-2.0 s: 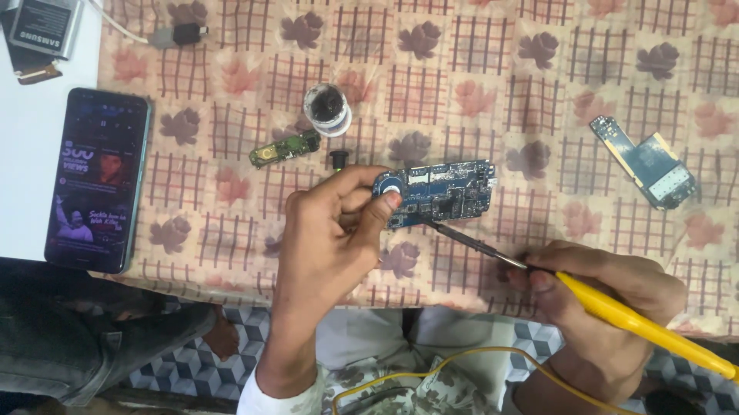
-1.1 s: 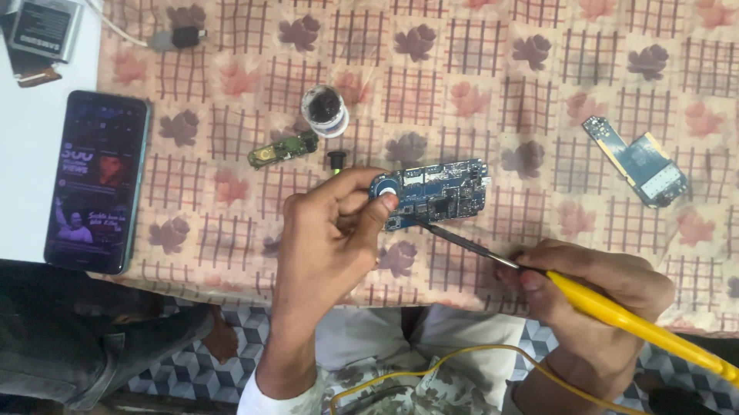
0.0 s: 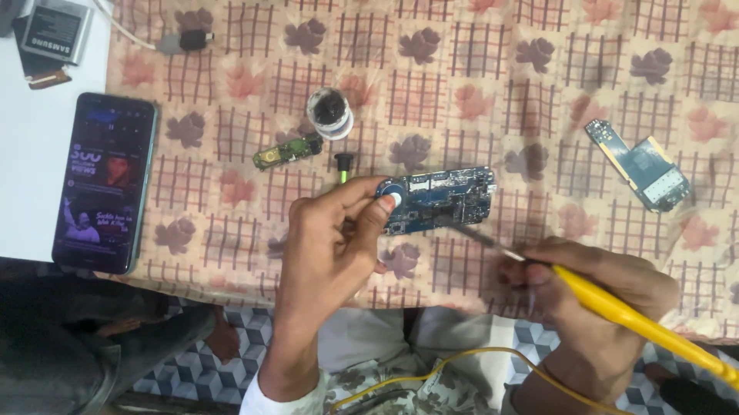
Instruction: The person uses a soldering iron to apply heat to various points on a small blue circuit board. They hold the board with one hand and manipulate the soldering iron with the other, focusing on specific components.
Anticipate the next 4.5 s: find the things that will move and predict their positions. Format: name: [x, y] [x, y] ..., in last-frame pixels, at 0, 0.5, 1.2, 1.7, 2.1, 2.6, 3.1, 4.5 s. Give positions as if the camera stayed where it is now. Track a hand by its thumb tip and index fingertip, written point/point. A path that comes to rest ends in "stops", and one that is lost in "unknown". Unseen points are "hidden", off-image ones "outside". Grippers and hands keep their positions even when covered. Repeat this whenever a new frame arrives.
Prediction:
yellow-handled soldering iron: [587, 292] [529, 315] [516, 315] [594, 299] [567, 297] [575, 300] [590, 297] [566, 303]
small green circuit board: [288, 151] [288, 151] [288, 151] [284, 134] stops
left hand: [388, 199]/[399, 184] [390, 204]/[395, 185] [388, 198]/[380, 184] [381, 198]/[380, 187] [387, 203]/[392, 183] [388, 207]/[390, 189] stops
right hand: [536, 273]/[536, 253] [504, 286]/[507, 275] [508, 301]/[517, 288] [532, 269]/[537, 257] [528, 275]/[535, 253] [527, 272]/[533, 255] [545, 268]/[550, 251] [525, 270]/[534, 260]

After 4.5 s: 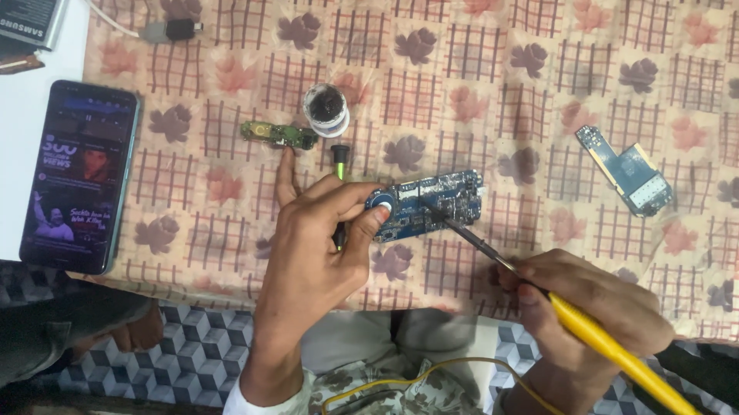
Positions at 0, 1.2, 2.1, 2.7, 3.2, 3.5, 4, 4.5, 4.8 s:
yellow-handled soldering iron: [566, 312] [556, 321] [469, 323] [646, 313] [611, 320] [603, 327] [600, 325] [603, 326] [606, 330]
left hand: [381, 213]/[385, 192] [381, 213]/[384, 194] [382, 214]/[382, 189] [375, 213]/[375, 195] [378, 209]/[378, 183] [395, 213]/[383, 183] [399, 220]/[387, 190] stops
right hand: [524, 279]/[532, 268] [525, 299]/[535, 286] [460, 312]/[462, 311] [624, 297]/[612, 260] [562, 285]/[553, 287] [554, 287]/[546, 292] [550, 288]/[540, 284] [549, 292]/[546, 291] [552, 282]/[545, 280]

